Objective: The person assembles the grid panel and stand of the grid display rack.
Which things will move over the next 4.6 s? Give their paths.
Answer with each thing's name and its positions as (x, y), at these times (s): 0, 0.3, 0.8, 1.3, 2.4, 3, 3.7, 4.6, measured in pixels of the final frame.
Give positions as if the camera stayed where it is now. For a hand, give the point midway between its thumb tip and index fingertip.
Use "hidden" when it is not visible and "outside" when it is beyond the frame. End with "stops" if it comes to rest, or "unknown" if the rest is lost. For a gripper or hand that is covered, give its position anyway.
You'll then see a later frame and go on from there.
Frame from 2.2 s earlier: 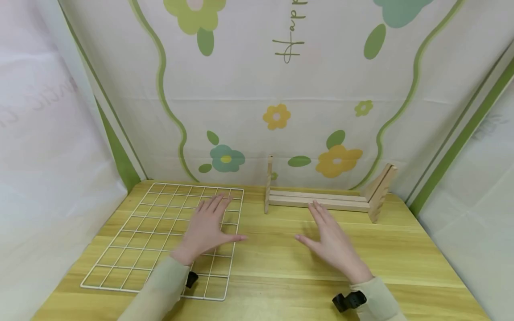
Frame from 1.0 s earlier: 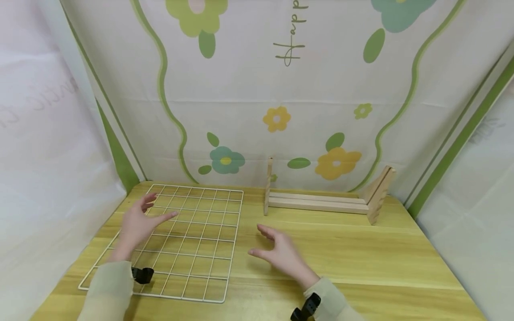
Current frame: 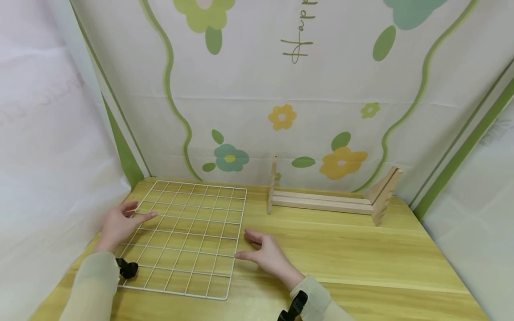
white wire grid panel: (178, 233) (178, 233) (179, 233) (179, 232) (183, 220) (184, 199) (170, 191) (168, 191)
left hand: (142, 209) (138, 212) (136, 214) (134, 211) (133, 196) (120, 184) (107, 181) (116, 170)
right hand: (240, 243) (236, 246) (235, 243) (236, 244) (243, 230) (243, 220) (240, 216) (240, 217)

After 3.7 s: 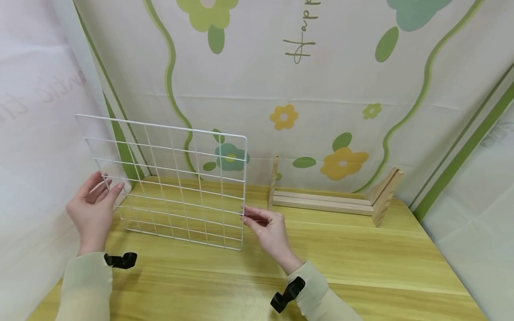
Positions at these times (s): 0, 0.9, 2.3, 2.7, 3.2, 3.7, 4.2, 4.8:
white wire grid panel: (171, 190) (169, 190) (168, 191) (168, 192) (166, 191) (164, 192) (165, 199) (161, 203)
left hand: (108, 179) (117, 169) (136, 165) (137, 166) (137, 170) (134, 172) (131, 178) (126, 183)
right hand: (242, 216) (241, 216) (258, 223) (287, 221) (318, 219) (349, 211) (374, 204) (403, 200)

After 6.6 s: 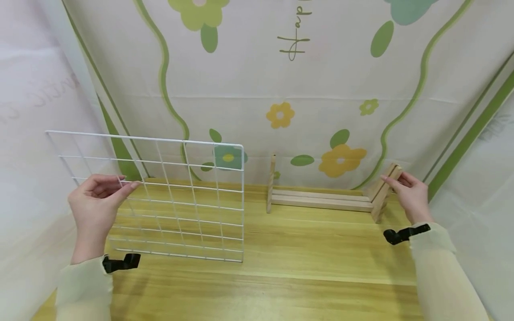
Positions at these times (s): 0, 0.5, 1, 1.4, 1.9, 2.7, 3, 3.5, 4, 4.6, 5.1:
wooden rack stand: (322, 200) (322, 201) (319, 204) (317, 205) (314, 206) (306, 206) (302, 207) (298, 208) (290, 213) (278, 222) (269, 230)
right hand: (394, 173) (395, 175) (398, 178) (396, 181) (393, 182) (386, 184) (380, 183) (378, 185) (369, 187) (358, 193) (348, 199)

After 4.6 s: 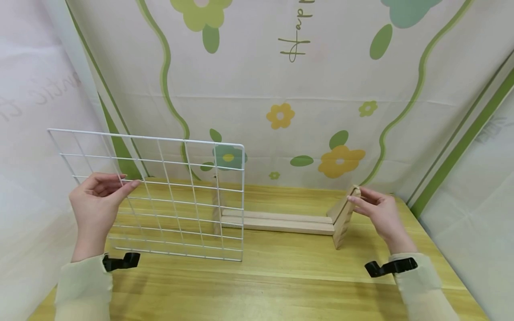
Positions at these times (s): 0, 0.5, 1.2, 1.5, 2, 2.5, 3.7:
white wire grid panel: (161, 203) (161, 202) (161, 203) (161, 203) (161, 203) (160, 203) (197, 202)
wooden rack stand: (277, 222) (268, 229) (266, 230) (261, 231) stops
left hand: (124, 183) (124, 183) (124, 183) (124, 183) (124, 183) (129, 181) (163, 176)
right hand: (356, 194) (347, 199) (343, 201) (338, 203) (333, 202) stops

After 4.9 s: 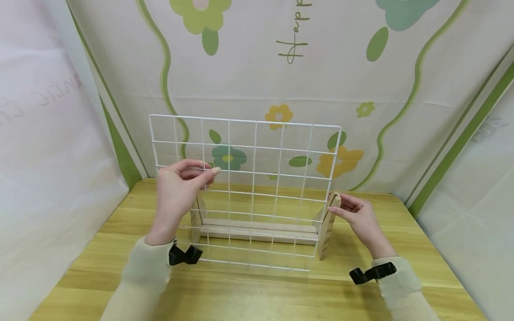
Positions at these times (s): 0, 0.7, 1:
white wire grid panel: (241, 194) (255, 186) (259, 175)
left hand: (212, 168) (226, 151) (229, 139)

